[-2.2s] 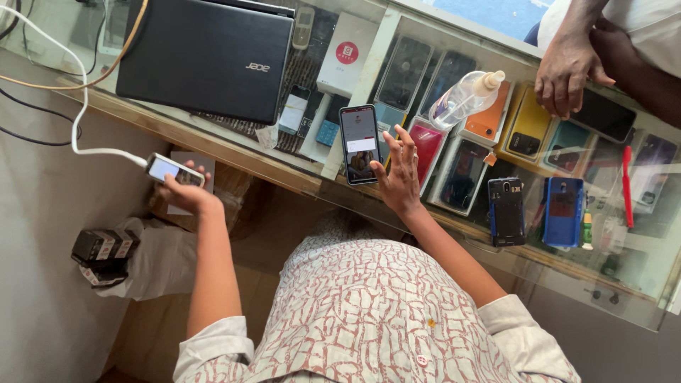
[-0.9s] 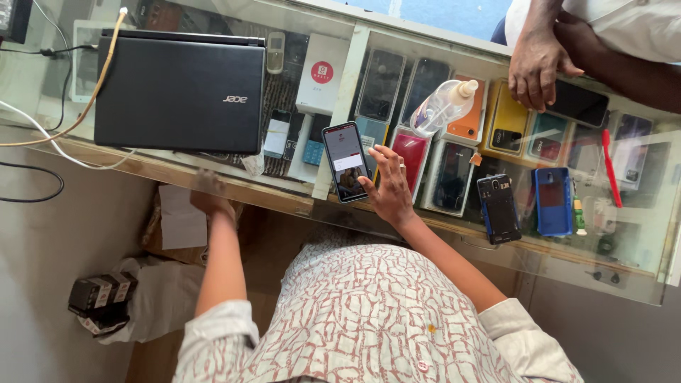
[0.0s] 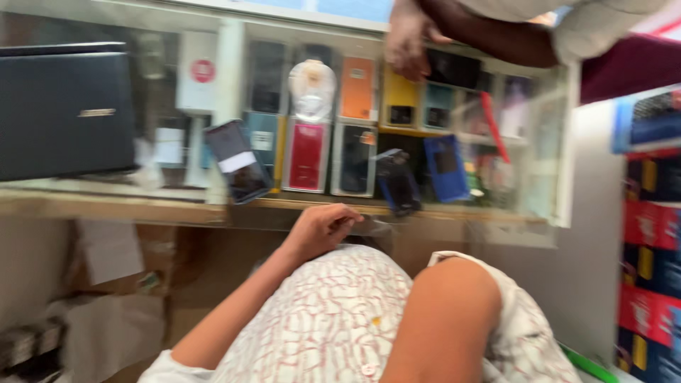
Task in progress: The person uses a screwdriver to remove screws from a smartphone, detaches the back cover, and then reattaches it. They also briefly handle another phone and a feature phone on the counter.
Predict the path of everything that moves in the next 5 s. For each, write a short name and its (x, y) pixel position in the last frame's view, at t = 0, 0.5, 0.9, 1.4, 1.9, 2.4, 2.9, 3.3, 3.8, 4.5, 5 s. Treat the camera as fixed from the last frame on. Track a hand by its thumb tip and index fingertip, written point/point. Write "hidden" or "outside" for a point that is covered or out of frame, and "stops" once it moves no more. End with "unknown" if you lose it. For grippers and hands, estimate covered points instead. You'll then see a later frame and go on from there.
black smartphone without back cover: (399, 183) (399, 183) (411, 181) (395, 187) (398, 195) (421, 231) (426, 260) (455, 308) (449, 321) (444, 324) (433, 314)
left hand: (351, 225)/(355, 218) (389, 198)/(393, 194) (420, 184)/(403, 150) (404, 173)/(386, 167) (394, 184)/(395, 165) (438, 221)/(458, 222) (484, 251)/(493, 262) (518, 298)/(526, 322) (507, 304)/(518, 328) (500, 305)/(510, 329) (487, 298)/(499, 318)
right hand: outside/(351, 382) (508, 374)/(516, 376) (433, 221)/(449, 184) (419, 226)/(444, 188) (414, 225)/(441, 180) (421, 258)/(475, 234) (516, 318)/(527, 313) outside outside outside outside

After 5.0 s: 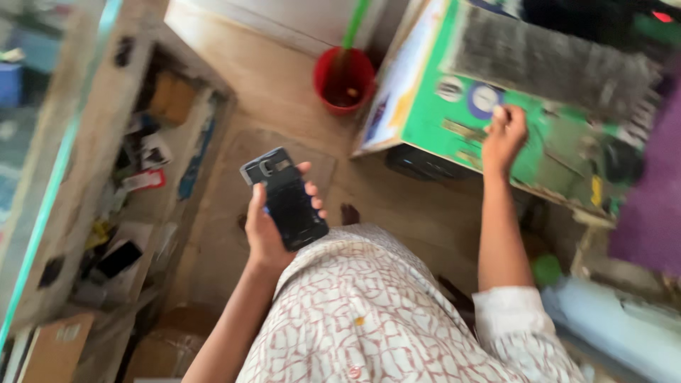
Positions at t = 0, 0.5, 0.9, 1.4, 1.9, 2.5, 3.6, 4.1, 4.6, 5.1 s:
black smartphone without back cover: (285, 199) (194, 210) (120, 261) (92, 228) (72, 180) (40, 146) (75, 196) (80, 205) (93, 198) (74, 215)
green and yellow screwdriver: outside outside outside outside outside outside hidden hidden hidden (90, 18)
left hand: (257, 182)/(306, 166) (146, 202)/(207, 160) (66, 263)/(133, 211) (32, 240)/(74, 181) (28, 194)/(53, 143) (39, 165)/(41, 150) (14, 178)/outside outside/(7, 150) outside/(6, 160) outside/(5, 173)
right hand: (499, 100)/(500, 101) (297, 124)/(302, 127) (158, 95)/(171, 95) (90, 60)/(102, 56) (80, 51)/(89, 53) (74, 105)/(72, 99) (43, 136)/(29, 120) (32, 159)/outside (26, 128)/(17, 108) (130, 8)/outside

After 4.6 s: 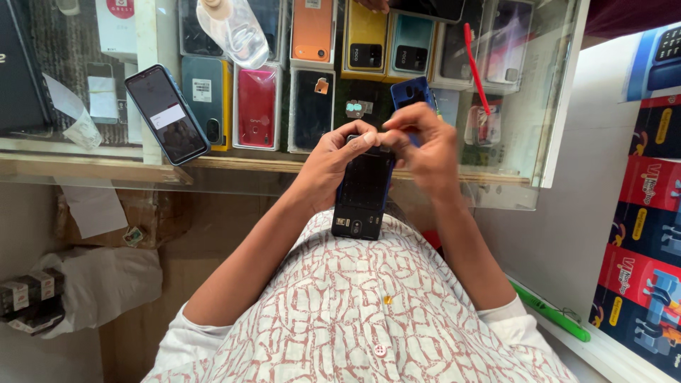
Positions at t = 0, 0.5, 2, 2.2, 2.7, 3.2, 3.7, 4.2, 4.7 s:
black smartphone without back cover: (364, 188) (360, 191) (359, 184) (365, 177) (310, 125) (318, 128) (323, 131) (329, 135) (335, 138)
green and yellow screwdriver: hidden (449, 129) (423, 155) (444, 153) (404, 180) (381, 184) (369, 180) (364, 181) (370, 181)
left hand: (369, 134)/(374, 141) (360, 132)/(366, 143) (332, 117)/(369, 121) (337, 142)/(389, 149) (260, 107)/(341, 108) (280, 115)/(349, 112) (293, 121)/(352, 115) (308, 128)/(350, 123) (316, 133)/(350, 130)
right hand: (386, 135)/(394, 126) (450, 134)/(458, 132) (428, 158)/(433, 150) (453, 158)/(453, 152) (408, 185)/(419, 173) (390, 187)/(400, 174) (375, 184)/(386, 170) (370, 179)/(380, 175) (368, 175)/(380, 171)

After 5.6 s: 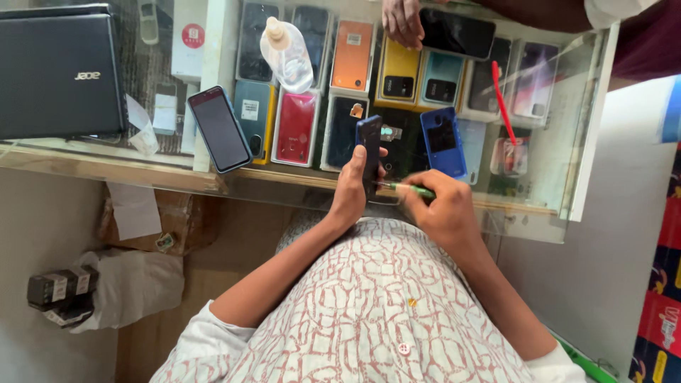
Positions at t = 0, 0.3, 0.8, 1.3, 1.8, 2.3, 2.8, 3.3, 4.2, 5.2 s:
black smartphone without back cover: (369, 156) (371, 152) (371, 149) (361, 143) (361, 147) (363, 148) (365, 156) (379, 158) (400, 157) (397, 157)
green and yellow screwdriver: (406, 188) (408, 187) (410, 185) (479, 165) (442, 160) (431, 159) (460, 155) (412, 181) (435, 182) (434, 180)
left hand: (357, 146)/(385, 151) (357, 142)/(384, 149) (360, 142)/(385, 147) (333, 128)/(383, 133) (326, 126)/(388, 138) (327, 126)/(391, 140) (346, 135)/(386, 151) (373, 151)/(386, 162) (203, 121)/(235, 114) (194, 117)/(238, 101)
right hand: (403, 188)/(410, 178) (402, 185)/(408, 180) (405, 185)/(407, 171) (467, 163)/(473, 154) (438, 159)/(441, 156) (431, 161)/(440, 159) (451, 154)/(446, 168) (390, 185)/(393, 192) (412, 181)/(413, 189) (411, 182)/(412, 189)

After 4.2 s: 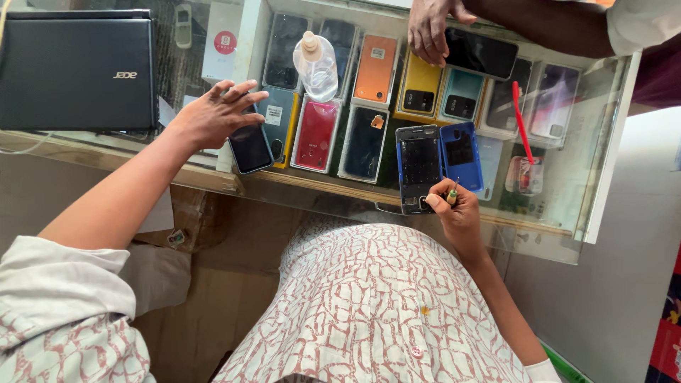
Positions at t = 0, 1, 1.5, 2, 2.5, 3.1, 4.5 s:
black smartphone without back cover: (419, 169) (416, 169) (411, 170) (413, 169) (402, 173) (375, 162) (395, 168)
green and yellow screwdriver: (452, 195) (450, 193) (447, 193) (449, 194) (440, 198) (469, 183) (452, 184)
left hand: (228, 123)/(259, 118) (220, 119)/(263, 106) (237, 143)/(197, 104) (229, 125)/(199, 96) (342, 158)/(370, 152) (350, 138)/(403, 150) (366, 140)/(419, 159)
right hand: (430, 193)/(430, 201) (428, 194)/(429, 201) (424, 194)/(425, 200) (425, 195)/(427, 203) (416, 200)/(419, 206) (444, 176)/(442, 180) (425, 187)/(431, 181)

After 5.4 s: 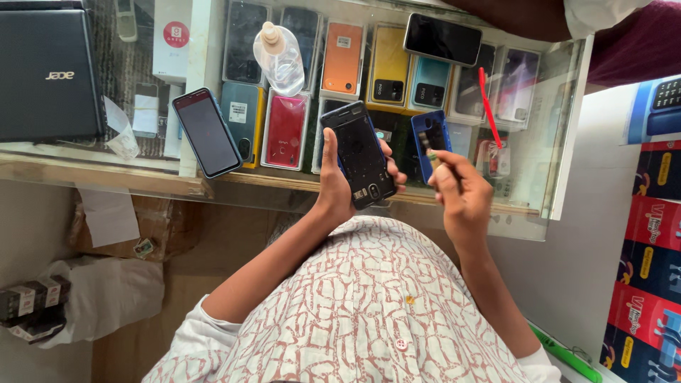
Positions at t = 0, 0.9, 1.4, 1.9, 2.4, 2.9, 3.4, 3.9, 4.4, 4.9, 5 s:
black smartphone without back cover: (359, 155) (360, 154) (353, 154) (352, 160) (357, 158) (357, 159) (356, 158) (357, 160) (356, 161) (340, 147) (342, 148)
green and yellow screwdriver: (433, 157) (419, 184) (405, 181) (396, 180) (397, 179) (396, 179) (397, 177) (399, 177) (414, 170) (490, 160) (495, 161)
left hand: (322, 128)/(383, 152) (339, 144)/(381, 153) (339, 141)/(372, 156) (337, 142)/(365, 164) (349, 136)/(370, 163) (351, 137)/(369, 164) (350, 136)/(369, 163) (353, 138)/(371, 164) (353, 145)/(372, 158) (324, 142)/(330, 143) (315, 136)/(331, 139)
right hand: (439, 170)/(433, 159) (419, 188)/(423, 175) (401, 183)/(406, 175) (390, 177)/(399, 177) (391, 173)/(401, 174) (391, 174)/(398, 172) (391, 173)/(397, 172) (393, 174)/(397, 171) (420, 166)/(418, 157) (470, 161)/(488, 149) (432, 166)/(464, 148)

